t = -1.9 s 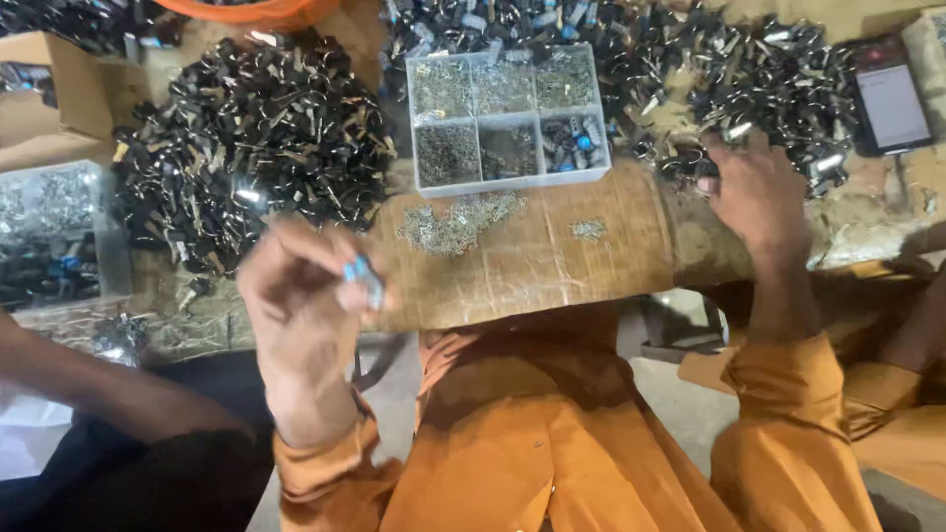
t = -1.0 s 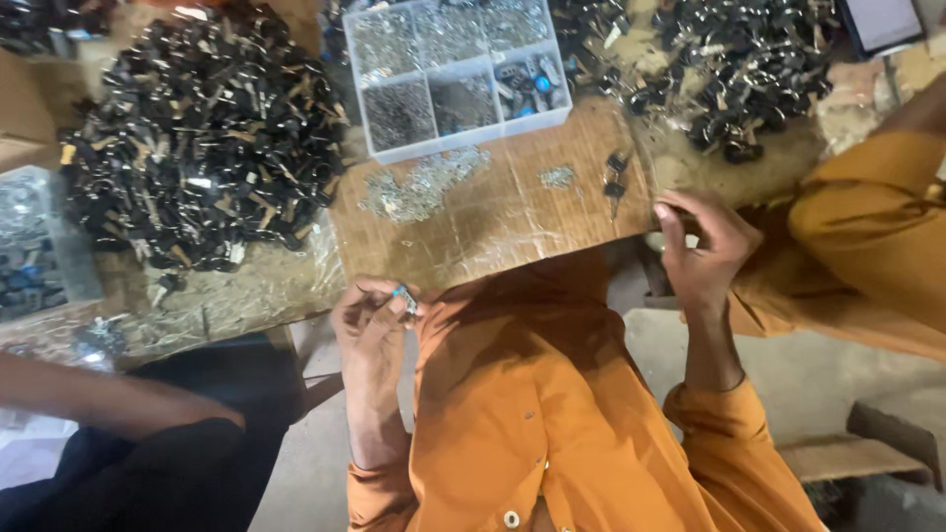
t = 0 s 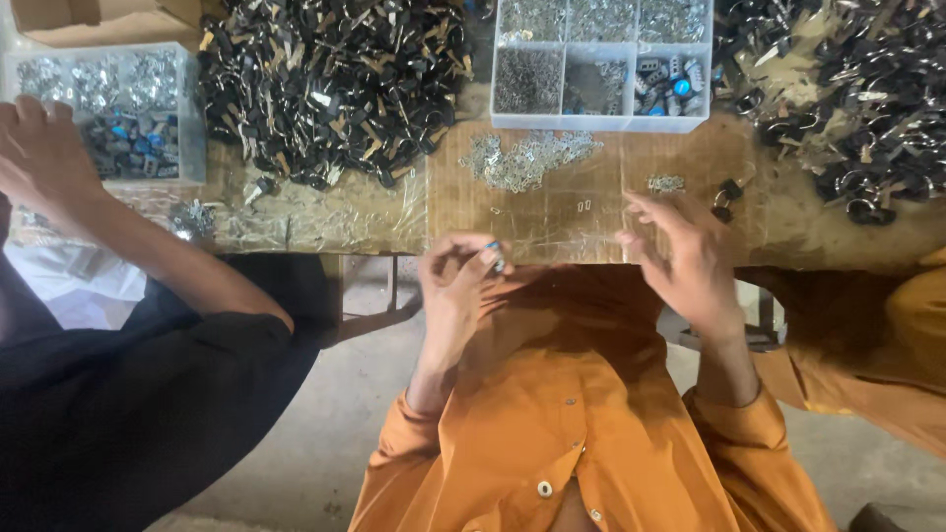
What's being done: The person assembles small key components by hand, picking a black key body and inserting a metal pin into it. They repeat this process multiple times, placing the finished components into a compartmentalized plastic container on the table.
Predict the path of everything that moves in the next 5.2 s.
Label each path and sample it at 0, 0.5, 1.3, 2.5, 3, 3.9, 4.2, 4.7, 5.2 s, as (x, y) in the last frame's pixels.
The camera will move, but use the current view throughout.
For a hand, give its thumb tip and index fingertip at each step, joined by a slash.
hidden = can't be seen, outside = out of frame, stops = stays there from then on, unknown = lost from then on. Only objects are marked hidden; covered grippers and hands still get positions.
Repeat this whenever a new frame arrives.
blue-capped lock cylinder: (495, 257) (545, 273) (523, 300) (448, 274) (454, 268) (509, 270) (581, 285) (574, 315) (542, 282)
left hand: (488, 253)/(489, 245) (542, 269)/(544, 259) (522, 302)/(519, 292) (438, 269)/(438, 259) (440, 265)/(444, 256) (500, 268)/(500, 255) (569, 291)/(577, 278) (568, 319)/(569, 311) (536, 280)/(541, 269)
right hand: (610, 238)/(621, 189) (620, 244)/(624, 239) (523, 272)/(521, 248) (495, 222)/(480, 183) (498, 228)/(477, 186) (564, 272)/(557, 271) (605, 278)/(606, 273) (579, 310)/(589, 283) (620, 260)/(615, 256)

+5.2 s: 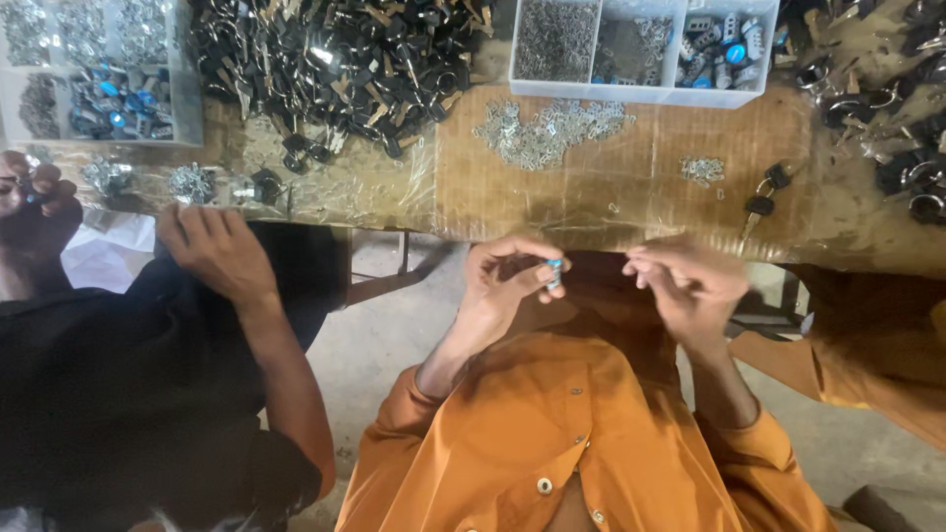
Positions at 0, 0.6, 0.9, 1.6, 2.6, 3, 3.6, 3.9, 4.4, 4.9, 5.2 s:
blue-capped lock cylinder: (554, 273) (600, 306) (595, 301) (588, 279) (623, 333) (600, 282) (618, 279) (608, 316) (577, 264) (599, 279) (609, 281)
left hand: (548, 271)/(554, 259) (595, 304)/(605, 293) (596, 305)/(589, 298) (583, 275)/(589, 263) (611, 341)/(622, 330) (597, 283)/(602, 273) (608, 287)/(621, 260) (595, 328)/(610, 309) (567, 277)/(573, 251) (589, 292)/(600, 264) (605, 294)/(615, 271)
right hand: (642, 251)/(637, 247) (620, 305)/(621, 296) (702, 239)/(721, 194) (645, 279)/(650, 270) (621, 343)/(636, 309) (686, 254)/(685, 251) (641, 284)/(638, 282) (605, 329)/(628, 301) (618, 257)/(616, 248) (618, 275)/(615, 274) (620, 286)/(625, 286)

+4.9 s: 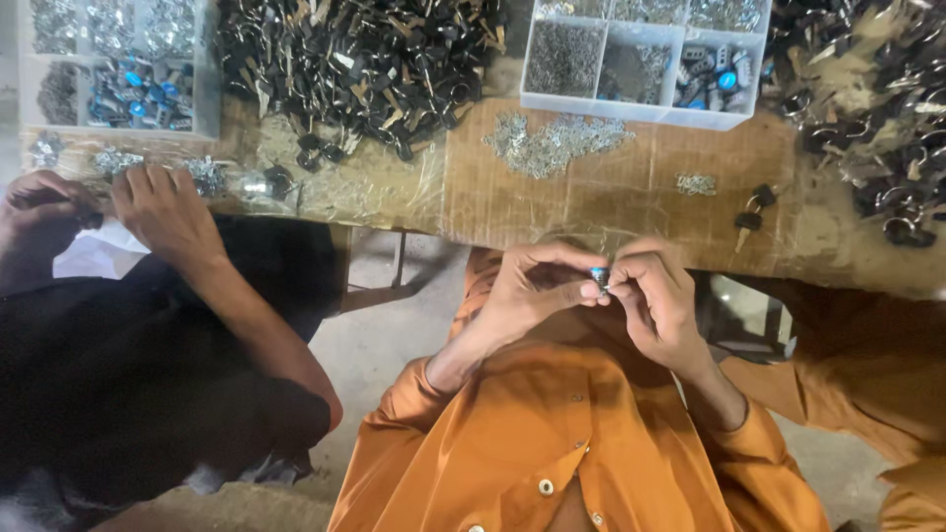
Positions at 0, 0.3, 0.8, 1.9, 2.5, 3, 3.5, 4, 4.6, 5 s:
blue-capped lock cylinder: (600, 279) (609, 283) (587, 273) (613, 300) hidden hidden hidden hidden hidden hidden
pair of black-headed keys: (754, 211) (754, 211) (768, 213) (639, 285) hidden hidden hidden hidden hidden hidden
blue-capped lock cylinder: hidden hidden hidden hidden hidden hidden hidden (584, 86) outside (564, 2)
left hand: (591, 291)/(602, 265) (605, 294)/(615, 273) (586, 275)/(593, 265) (595, 299)/(606, 287) (580, 280)/(610, 257) (509, 277)/(520, 265) (522, 267)/(527, 261) (588, 93)/(600, 48) outside (558, 2)/outside
right hand: (618, 278)/(616, 275) (619, 289)/(624, 288) (754, 224)/(791, 217) (617, 304)/(631, 297) (825, 495)/(861, 486) (748, 90)/(746, 73) (715, 72)/(740, 47) (607, 72)/(583, 55) (583, 50)/(567, 39) (592, 21)/(585, 10)

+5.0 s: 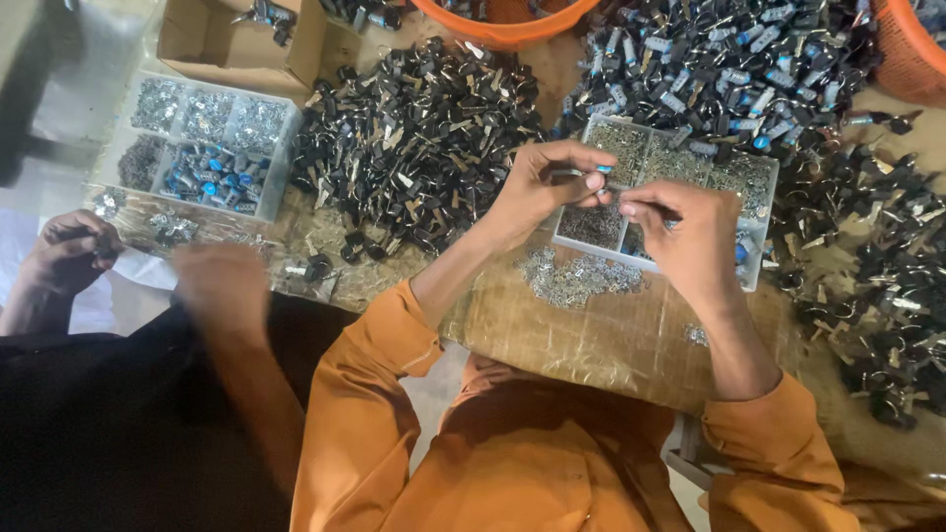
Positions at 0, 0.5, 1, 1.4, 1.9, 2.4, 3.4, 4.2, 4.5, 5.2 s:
left hand: (600, 181)/(613, 162) (601, 186)/(615, 168) (603, 192)/(619, 174) (606, 197)/(621, 177) (605, 195)/(615, 176) (603, 199)/(620, 183) (606, 198)/(622, 180) (604, 187)/(617, 168) (601, 182)/(611, 164) (596, 182)/(608, 161)
right hand: (627, 202)/(622, 192) (633, 192)/(631, 187) (632, 191)/(637, 186) (630, 190)/(654, 167) (627, 192)/(643, 184) (621, 198)/(647, 171) (626, 194)/(648, 177) (599, 221)/(603, 213) (596, 226)/(601, 214) (621, 196)/(618, 184)

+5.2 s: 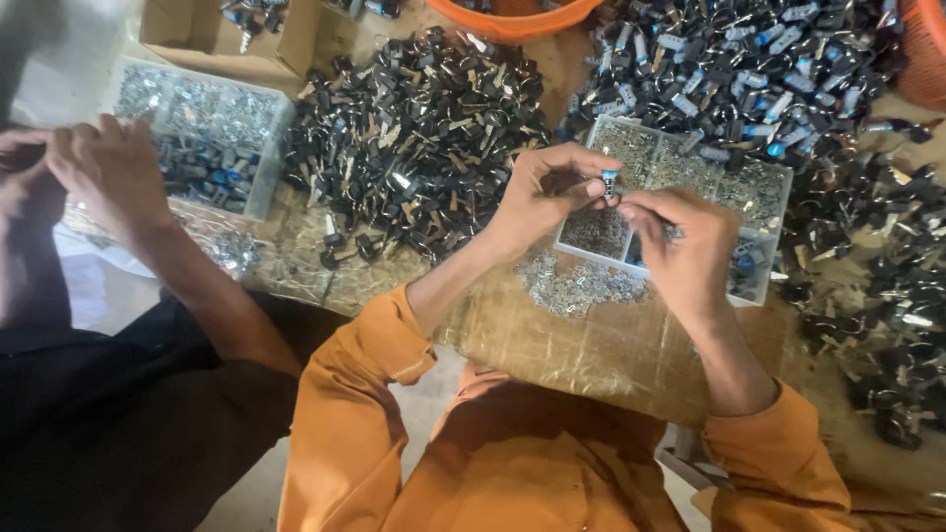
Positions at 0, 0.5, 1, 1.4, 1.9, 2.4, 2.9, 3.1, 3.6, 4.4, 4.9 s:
blue-capped lock cylinder: (609, 185) (615, 194) (619, 203) (615, 198) (611, 190) (619, 204) stops
left hand: (603, 190)/(616, 168) (606, 198)/(620, 176) (611, 209)/(623, 189) (609, 203)/(617, 186) (606, 192)/(620, 170) (610, 204)/(624, 186) stops
right hand: (629, 206)/(627, 193) (642, 202)/(653, 183) (635, 195)/(654, 194) (631, 205)/(647, 193) (605, 225)/(615, 214) (641, 199)/(636, 201) (635, 201)/(639, 194) (639, 200)/(655, 173) (635, 200)/(643, 197) (633, 204)/(653, 178) (631, 207)/(650, 185)

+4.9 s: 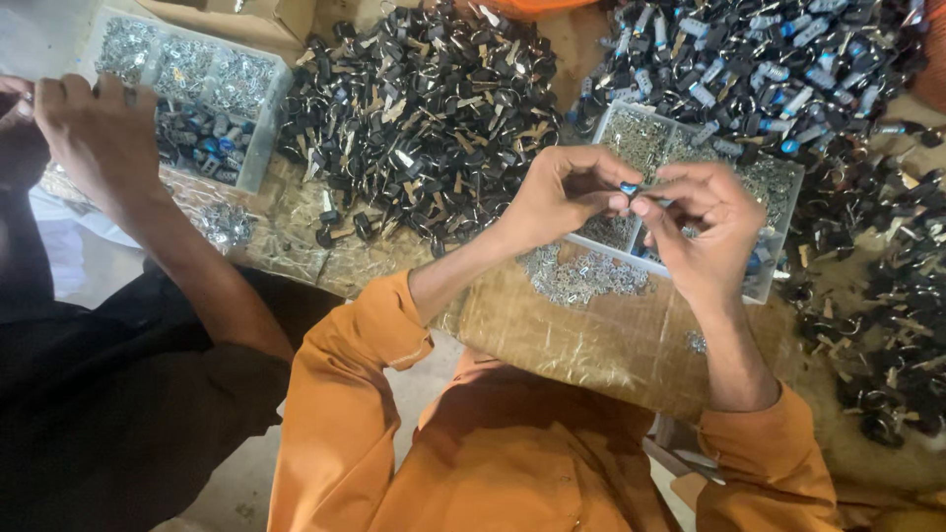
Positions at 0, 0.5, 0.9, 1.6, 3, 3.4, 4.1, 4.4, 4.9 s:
blue-capped lock cylinder: (630, 192) (629, 197) (636, 173) (493, 365) (462, 379) (479, 368) (539, 390) (534, 418) (516, 387)
pair of black-headed keys: hidden hidden hidden (870, 398) (782, 397) stops
left hand: (620, 198)/(636, 180) (622, 198)/(643, 172) (631, 173)/(643, 156) (488, 369)/(487, 352) (457, 375)/(458, 362) (473, 365)/(476, 352) (532, 382)/(540, 369) (532, 405)/(536, 394) (510, 382)/(516, 369)
right hand: (643, 199)/(665, 177) (723, 184)/(726, 181) (878, 341)/(876, 300) (853, 384)/(866, 379) (538, 348)/(536, 309) (531, 377)/(522, 345) (556, 387)/(548, 389) (533, 406)/(540, 381) (528, 370)/(527, 376)

